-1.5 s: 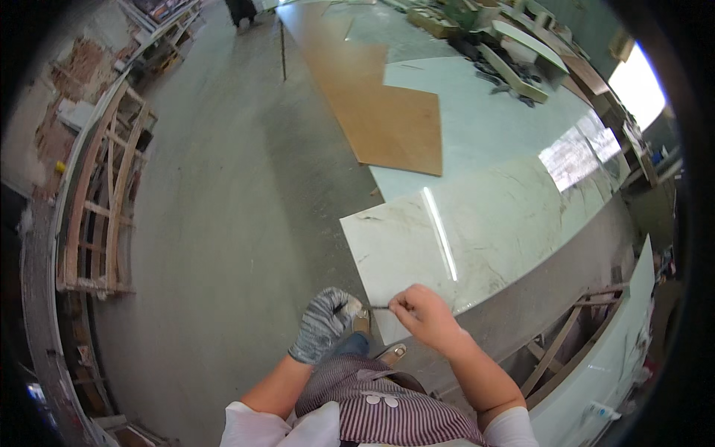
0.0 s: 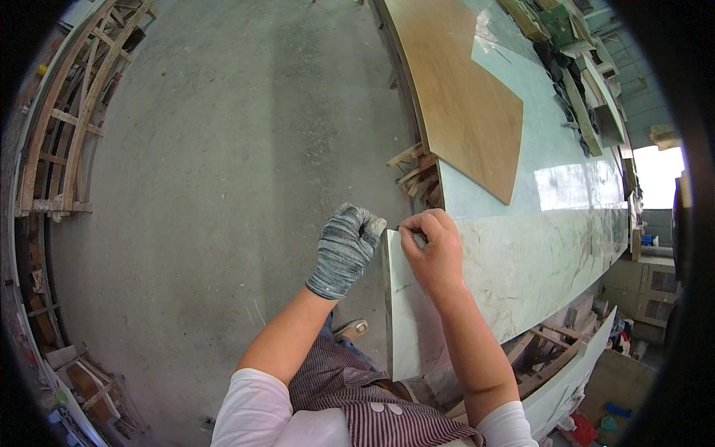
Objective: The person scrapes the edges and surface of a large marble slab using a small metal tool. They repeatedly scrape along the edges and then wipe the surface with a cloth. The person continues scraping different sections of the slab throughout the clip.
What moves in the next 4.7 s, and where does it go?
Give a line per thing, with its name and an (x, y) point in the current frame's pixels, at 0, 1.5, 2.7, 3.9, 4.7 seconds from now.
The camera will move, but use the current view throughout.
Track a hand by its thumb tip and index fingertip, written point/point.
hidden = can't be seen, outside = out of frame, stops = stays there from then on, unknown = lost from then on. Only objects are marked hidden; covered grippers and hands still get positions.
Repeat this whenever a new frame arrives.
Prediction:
small metal scraper blade: (394, 229) (397, 286) (397, 352) stops
left hand: (379, 223)/(370, 223) (381, 288)/(375, 288) (382, 356)/(375, 358) (373, 360)/(367, 354) (378, 354)/(370, 355)
right hand: (406, 231)/(410, 228) (411, 287)/(414, 284) (411, 353)/(413, 352) (407, 353)/(409, 349) (406, 347)/(405, 347)

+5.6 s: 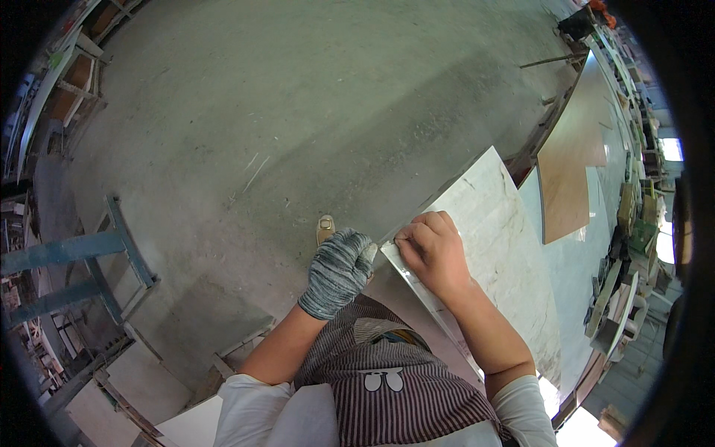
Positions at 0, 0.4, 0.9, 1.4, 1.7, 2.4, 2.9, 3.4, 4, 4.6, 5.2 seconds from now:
small metal scraper blade: (387, 242) (390, 250) (401, 261) (409, 280) (417, 287) (439, 313) (450, 328) (459, 340) (468, 353) (477, 364) (485, 377)
left hand: (371, 252)/(366, 247) (375, 260)/(373, 254) (386, 271)/(381, 271) (397, 287)/(393, 286) (402, 298)/(399, 293) (427, 321)/(422, 321) (438, 335)/(436, 334) (448, 346)/(446, 347) (458, 357)/(454, 358) (468, 368)/(465, 369) (477, 380)/(473, 381)
right hand: (405, 244)/(408, 237) (409, 249)/(410, 244) (417, 260)/(419, 255) (425, 278)/(426, 273) (432, 286)/(433, 281) (454, 310)/(455, 307) (462, 325)/(465, 323) (472, 338)/(474, 337) (479, 350)/(481, 350) (488, 363)/(490, 363) (494, 376)/(496, 376)

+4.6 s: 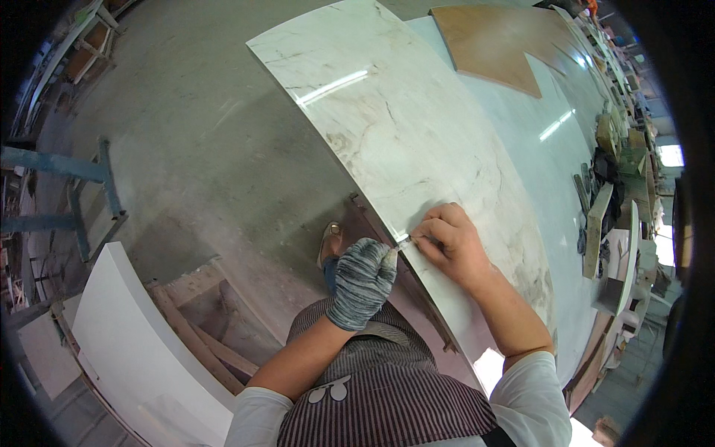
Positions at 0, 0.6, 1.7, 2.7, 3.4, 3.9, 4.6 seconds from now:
small metal scraper blade: (403, 242) (427, 282) (452, 326) (468, 355) (476, 372) (481, 378) (487, 391)
left hand: (392, 252)/(387, 254) (414, 287)/(409, 290) (442, 332)/(438, 333) (457, 360)/(454, 359) (466, 375)/(464, 375) (472, 382)/(470, 382) (479, 395)/(477, 395)
right hand: (421, 241)/(421, 235) (441, 280)/(442, 275) (465, 323)/(467, 321) (478, 353)/(480, 352) (486, 368)/(488, 368) (489, 375)/(491, 375) (495, 389)/(498, 389)

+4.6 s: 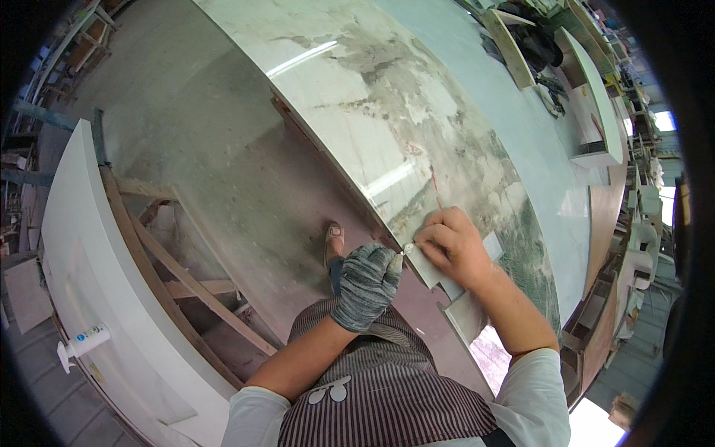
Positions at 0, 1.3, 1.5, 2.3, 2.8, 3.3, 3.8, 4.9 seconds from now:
small metal scraper blade: (409, 248) (457, 328) (457, 350) (497, 343) (524, 335) (529, 330) (540, 300) (513, 343)
gray cloth rag: hidden hidden hidden (563, 93) (563, 93) (563, 93) (563, 93) (537, 77)
left hand: (397, 258)/(393, 257) (431, 352)/(428, 348) (433, 369)/(430, 368) (434, 367)/(430, 360) (511, 352)/(511, 337) (529, 342)/(527, 330) (530, 284)/(530, 268) (525, 46)/(523, 46)
right hand: (424, 245)/(425, 239) (481, 315)/(477, 307) (477, 339)/(471, 342) (507, 348)/(496, 350) (527, 341)/(532, 334) (525, 348)/(536, 338) (536, 321)/(533, 312) (510, 350)/(510, 345)

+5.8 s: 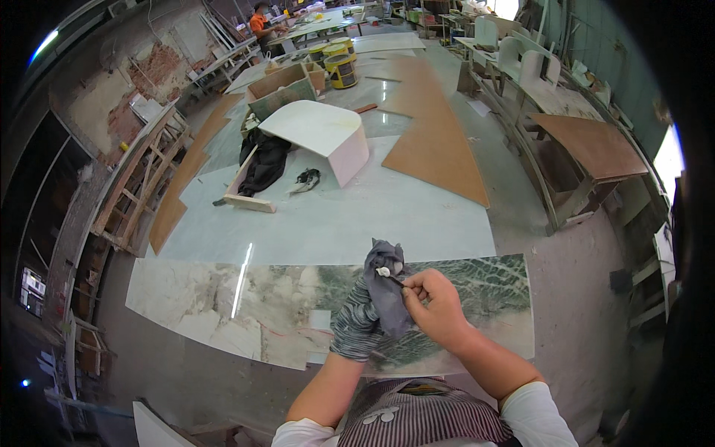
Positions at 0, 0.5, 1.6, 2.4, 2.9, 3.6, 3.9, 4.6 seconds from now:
small metal scraper blade: (394, 279) (469, 307) (462, 309) (474, 310) (431, 285) (398, 270) (360, 373) (340, 361)
gray cloth rag: (385, 286) (452, 302) (452, 294) (412, 293) (393, 304) (393, 311) stops
left hand: (394, 290)/(393, 260) (446, 298)/(441, 283) (446, 282)/(444, 277) (393, 283)/(370, 275) (374, 293)/(368, 287) (299, 379)/(309, 378) (329, 399)/(325, 390) (337, 370)/(338, 371)
right hand: (406, 292)/(408, 284) (454, 311)/(455, 301) (465, 313)/(465, 310) (490, 320)/(488, 316) (442, 305)/(438, 307) (405, 294)/(402, 293) (374, 366)/(372, 361) (347, 354)/(345, 350)

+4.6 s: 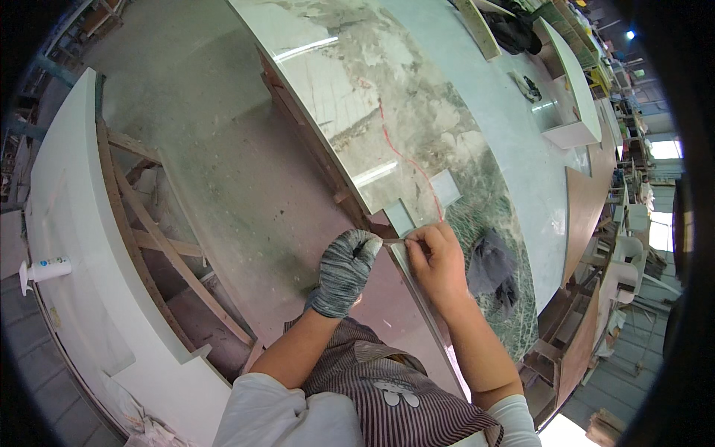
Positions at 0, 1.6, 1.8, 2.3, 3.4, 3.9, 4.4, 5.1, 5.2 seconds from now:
small metal scraper blade: (393, 240) (402, 253) (404, 257) (414, 276) (438, 325) (445, 342) (451, 351) (456, 364) (459, 365)
left hand: (377, 243)/(373, 244) (390, 257)/(383, 263) (391, 259)/(384, 266) (402, 279)/(394, 287) (425, 328)/(418, 333) (434, 343)/(424, 352) (439, 355)/(432, 359) (447, 368)/(442, 370) (449, 370)/(444, 371)
right hand: (412, 244)/(416, 239) (418, 255)/(419, 249) (420, 258)/(421, 253) (429, 276)/(429, 272) (452, 326)/(452, 323) (458, 342)/(459, 339) (463, 352)/(464, 349) (468, 364)/(469, 361) (469, 365)/(471, 362)

